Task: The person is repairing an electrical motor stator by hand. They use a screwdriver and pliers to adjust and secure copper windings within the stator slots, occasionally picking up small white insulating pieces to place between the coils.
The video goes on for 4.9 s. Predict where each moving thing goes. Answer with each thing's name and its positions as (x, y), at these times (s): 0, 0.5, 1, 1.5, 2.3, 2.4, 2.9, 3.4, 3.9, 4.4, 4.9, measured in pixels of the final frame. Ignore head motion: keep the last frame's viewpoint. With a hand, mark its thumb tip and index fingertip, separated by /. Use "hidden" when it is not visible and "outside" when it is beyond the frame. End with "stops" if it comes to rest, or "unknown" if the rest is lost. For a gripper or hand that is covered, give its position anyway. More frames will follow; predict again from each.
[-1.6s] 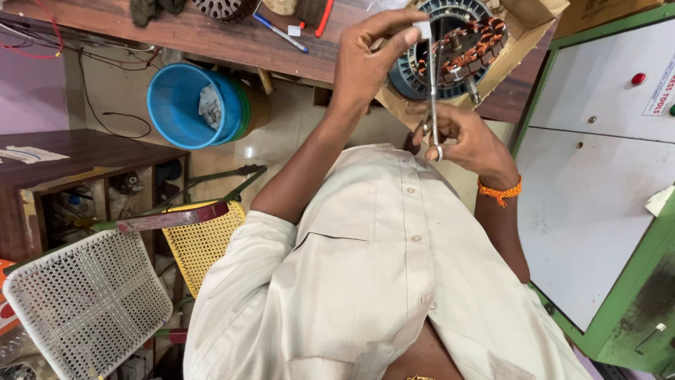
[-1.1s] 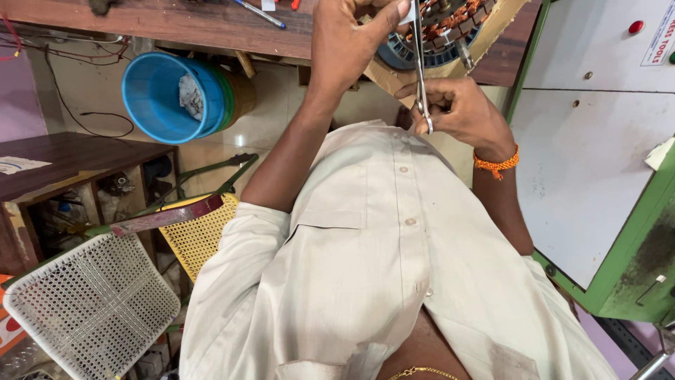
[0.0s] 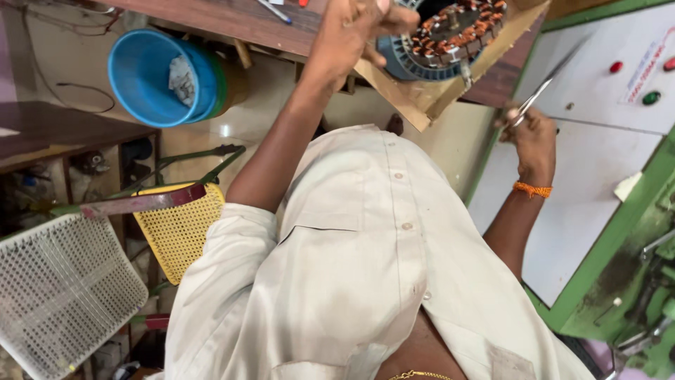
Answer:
steel scissors: (542, 89) (524, 75) (498, 56) stops
small white insulating piece: hidden (385, 47) (388, 40) (414, 30) (414, 16) (417, 15) (381, 16) (366, 44) (392, 25) (393, 26) (388, 48)
left hand: (386, 0)/(401, 3) (377, 51)/(377, 36) (383, 41)/(381, 39) (402, 34)/(405, 33) (405, 19)/(401, 14) (406, 16)/(404, 10) (377, 22)/(372, 14) (362, 46)/(363, 41) (388, 30)/(395, 16) (381, 27)/(386, 3) (381, 45)/(385, 40)
right hand: (504, 115)/(502, 105) (540, 61)/(539, 52) (396, 47)/(399, 28) (421, 41)/(427, 35) (420, 9)/(422, 3) (423, 5)/outside outside outside (409, 48)/(416, 21) (402, 38)/(409, 12) (396, 52)/(403, 45)

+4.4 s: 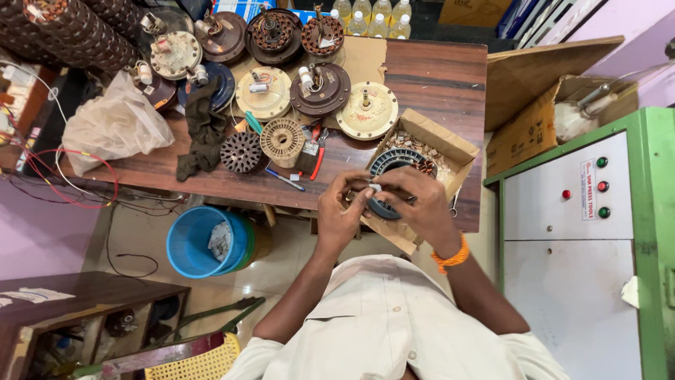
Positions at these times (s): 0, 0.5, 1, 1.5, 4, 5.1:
small white insulating piece: (376, 188) (376, 201) (377, 197) (385, 197) hidden hidden
copper-wound stator with shaft: (419, 170) (419, 170) (419, 170) (419, 170) hidden (412, 182)
left hand: (369, 189)/(369, 176) (372, 200)/(374, 197) (374, 198)/(372, 199) (378, 201)/(376, 195) unknown
right hand: (382, 193)/(383, 179) (381, 203)/(384, 198) (384, 200)/(384, 191) (387, 199)/(390, 192) (450, 202)/(454, 199) (419, 202)/(422, 206)

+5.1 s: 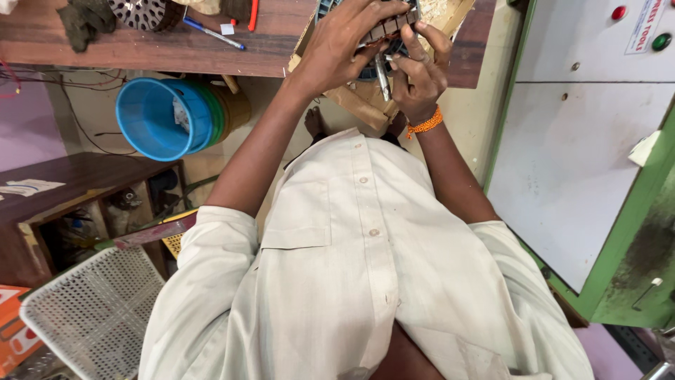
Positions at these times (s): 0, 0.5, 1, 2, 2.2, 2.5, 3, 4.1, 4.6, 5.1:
small white insulating piece: hidden (382, 38) (373, 38) (405, 179) (407, 201) (361, 43) hidden (514, 89) (416, 26) (397, 35)
copper-wound stator with shaft: (378, 30) (366, 12) (360, 10) stops
left hand: (383, 43)/(400, 5) (369, 29)/outside (346, 46)/outside (304, 47)/(306, 25) (297, 56)/(300, 37) (305, 65)/(308, 48) (314, 77)/(318, 58) outside (258, 297)/(259, 278) (348, 50)/outside
right hand: (396, 55)/(399, 61) (388, 37)/(393, 38) (382, 39)/(384, 37) (413, 149)/(423, 145) (401, 190)/(409, 180) (369, 49)/(370, 48) (387, 60)/(387, 59) (525, 93)/(519, 81) (423, 29)/(423, 31) (402, 32)/(403, 30)

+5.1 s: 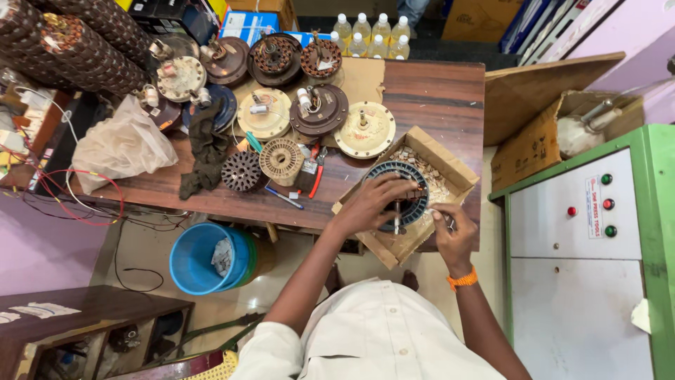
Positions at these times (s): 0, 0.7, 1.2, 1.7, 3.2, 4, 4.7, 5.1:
small white insulating piece: (431, 211) (420, 192) (411, 177) hidden (414, 192) (428, 177) (419, 176) (418, 172)
copper-wound stator with shaft: (399, 193) (395, 182) (400, 179) (398, 177) (396, 188) (404, 190) (406, 184) (407, 184)
left hand: (399, 217)/(415, 181) (404, 187)/(405, 147) (406, 178)/(413, 155) (405, 181)/(407, 152) (411, 184)/(414, 171) (412, 187)/(414, 166) (412, 181)/(412, 165) (412, 179)/(411, 163)
right hand: (435, 210)/(436, 209) (415, 193)/(417, 191) (416, 178)/(416, 177) (414, 183)/(417, 181) (417, 192)/(420, 190) (432, 178)/(438, 175) (427, 176)/(425, 172) (424, 174)/(422, 168)

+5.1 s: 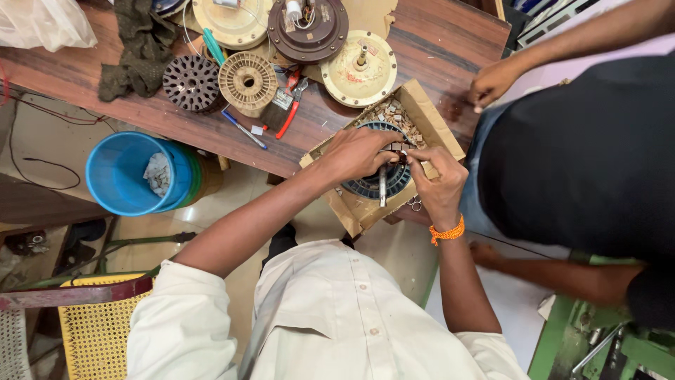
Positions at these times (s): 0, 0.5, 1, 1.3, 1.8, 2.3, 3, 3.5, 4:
small white insulating piece: (406, 154) (398, 156) (398, 151) (395, 151) (391, 148) (393, 158) (396, 156) (398, 156) hidden
left hand: (396, 158)/(399, 138) (395, 160)/(401, 139) (397, 154)/(400, 135) (392, 155)/(395, 135) (378, 155)/(386, 137) (371, 161)/(381, 146) (379, 154)/(385, 139) (382, 159)/(388, 145) (379, 164)/(386, 150)
right hand: (412, 158)/(413, 151) (405, 159)/(406, 156) (403, 155)/(402, 154) (401, 157)/(397, 152) (397, 157)/(394, 149) (400, 163)/(397, 159) (406, 157)/(402, 151) (407, 164)/(403, 159) (401, 165)/(396, 158)

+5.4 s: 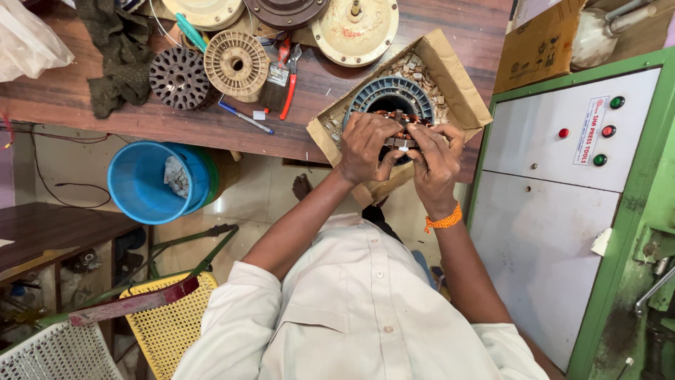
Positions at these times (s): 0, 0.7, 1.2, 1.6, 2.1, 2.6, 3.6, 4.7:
left hand: (406, 151)/(397, 126) (385, 144)/(398, 128) (394, 134)/(402, 126) (401, 156)/(403, 119) (410, 146)/(402, 123) (412, 143)/(404, 119) (397, 148)/(410, 109) (400, 151)/(410, 118)
right hand: (402, 147)/(411, 125) (404, 155)/(412, 124) (407, 151)/(414, 122) (404, 152)/(416, 126) (407, 145)/(416, 123) (409, 146)/(421, 120) (422, 140)/(422, 115) (417, 138)/(416, 117)

